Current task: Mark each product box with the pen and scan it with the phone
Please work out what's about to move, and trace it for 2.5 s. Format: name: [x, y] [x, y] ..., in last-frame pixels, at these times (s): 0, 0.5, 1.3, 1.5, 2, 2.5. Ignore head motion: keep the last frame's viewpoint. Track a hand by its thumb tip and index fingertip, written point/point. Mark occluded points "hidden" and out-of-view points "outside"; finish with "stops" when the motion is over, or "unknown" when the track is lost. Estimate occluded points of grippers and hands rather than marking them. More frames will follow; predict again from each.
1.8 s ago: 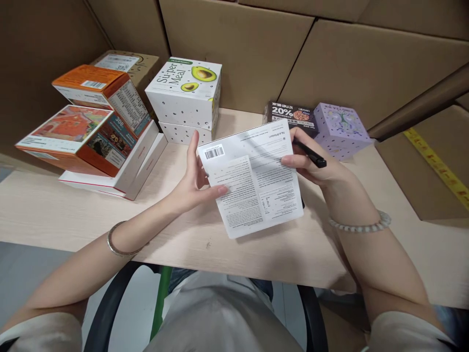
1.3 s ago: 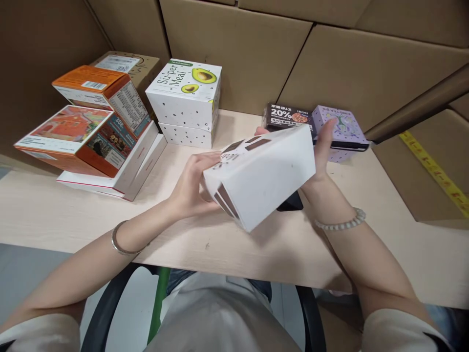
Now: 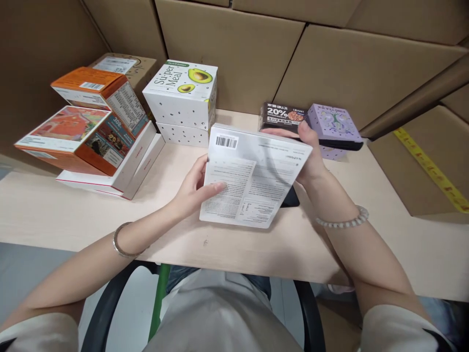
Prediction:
white chocolate Super Meal box: [251, 178] [245, 180] [245, 204] [249, 205] stops
black pen: [333, 144] [312, 150] [321, 146] [323, 140] [272, 143] [273, 142]
left hand: [225, 184]/[223, 162] [224, 174]/[228, 163] [224, 171]/[221, 168] [228, 175]/[222, 169] [233, 181]/[224, 170] [233, 181]/[224, 170]
right hand: [298, 113]/[264, 137] [269, 141]/[261, 137] [283, 116]/[277, 127] [266, 120]/[270, 137] [216, 164]/[238, 162] [221, 169]/[241, 166]

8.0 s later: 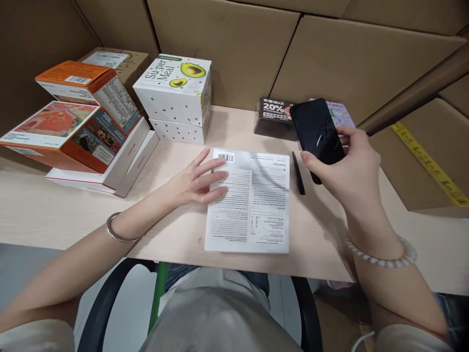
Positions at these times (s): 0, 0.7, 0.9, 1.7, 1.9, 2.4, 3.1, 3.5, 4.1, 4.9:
white chocolate Super Meal box: [248, 201] [248, 201] [248, 201] [248, 201] [248, 201] [248, 201] [248, 201] [248, 201] [247, 165] [244, 143]
black smartphone: [317, 137] [281, 184] [283, 176] [284, 132] [281, 140] [281, 136] [295, 132] [301, 133] [325, 136] [281, 184]
left hand: [220, 194]/[214, 186] [217, 172]/[211, 165] [215, 171]/[208, 166] [225, 162]/[221, 160] [223, 160]/[222, 160] [216, 161]/[221, 163] [215, 161]/[222, 162] [215, 161]/[222, 161] [217, 167]/[223, 157] [215, 158]/[233, 151]
right hand: [304, 152]/[323, 130] [286, 216]/[303, 168] [286, 211]/[308, 162] [271, 177]/[300, 114] [271, 177]/[299, 123] [274, 174]/[301, 119] [279, 175]/[318, 114] [285, 175]/[324, 111] [300, 167]/[346, 123] [262, 191]/[278, 175]

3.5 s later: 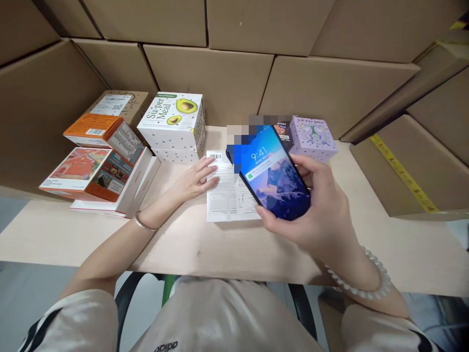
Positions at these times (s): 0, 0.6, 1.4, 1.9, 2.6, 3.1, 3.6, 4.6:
white chocolate Super Meal box: [233, 189] [237, 186] [231, 171] [239, 159] [262, 131] [269, 126] [272, 121] [267, 114]
black smartphone: [270, 173] [295, 168] [272, 198] [264, 199] stops
left hand: [211, 181]/[217, 181] [213, 187]/[217, 178] [209, 184]/[225, 174] [226, 166]/[237, 170] [271, 143]/[267, 153] [239, 156]/[234, 147] [245, 147]/[244, 137] [210, 159]/[205, 143]
right hand: [261, 204]/[283, 161] [277, 193]/[310, 157] [255, 205]/[269, 188] [263, 191]/[268, 178] [277, 142]/[265, 158] [298, 135]/[288, 147] [289, 144]/[290, 144] [275, 160]/[261, 171]

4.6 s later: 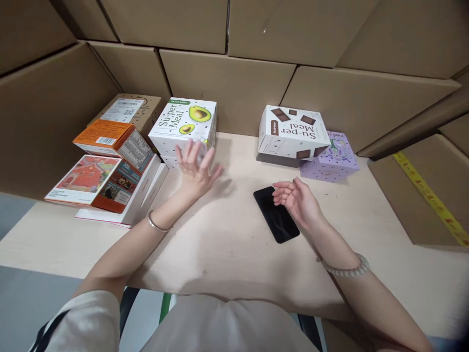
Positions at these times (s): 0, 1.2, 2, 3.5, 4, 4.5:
white avocado Super Meal box: [183, 125] [202, 151] [264, 181] [268, 186] [254, 188] [261, 189]
left hand: [220, 168]/[217, 151] [232, 182]/[236, 169] [253, 231]/[259, 194] [233, 216]/[225, 161] [240, 210]/[237, 139] [242, 185]/[236, 139]
right hand: [290, 175]/[275, 186] [268, 190]/[260, 194] [278, 179]/[279, 158] [280, 214]/[279, 155] [282, 169]/[248, 167] [284, 164]/[257, 167]

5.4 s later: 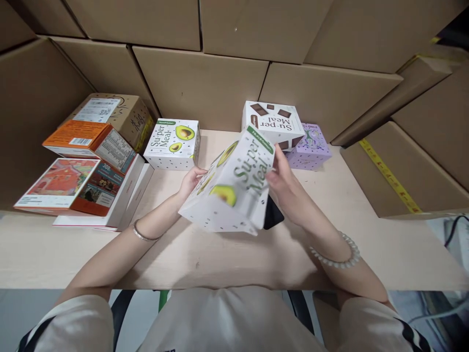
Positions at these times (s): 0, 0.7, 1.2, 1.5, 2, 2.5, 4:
black pen: [283, 193] [283, 193] [283, 193] [283, 193] [283, 193] [295, 196] [326, 154]
white avocado Super Meal box: [231, 183] [238, 171] [220, 174] [221, 180] [219, 168] [217, 166] [225, 175]
right hand: [264, 172]/[269, 133] [251, 200]/[257, 155] [257, 213]/[254, 193] [302, 191]/[294, 189] [292, 183]/[283, 184] [310, 199]/[306, 195] [251, 183]/[278, 186]

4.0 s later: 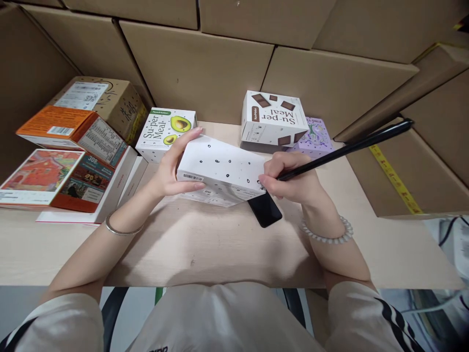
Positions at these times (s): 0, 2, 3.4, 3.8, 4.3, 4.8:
black pen: [337, 154] [274, 176] stops
black smartphone: [264, 207] [257, 201] [269, 188] [274, 197] [246, 215] [228, 208]
white avocado Super Meal box: [222, 171] [225, 159] [215, 151] stops
left hand: [198, 199]/[197, 133] [201, 187]/[188, 123] [203, 177]/[194, 124] [202, 177]/[194, 126] [203, 179]/[194, 124] [200, 173]/[196, 135]
right hand: [249, 181]/[278, 186] [253, 214]/[263, 193] [260, 219]/[288, 174] [262, 228]/[293, 180] [260, 240]/[254, 198] [241, 226]/[227, 201]

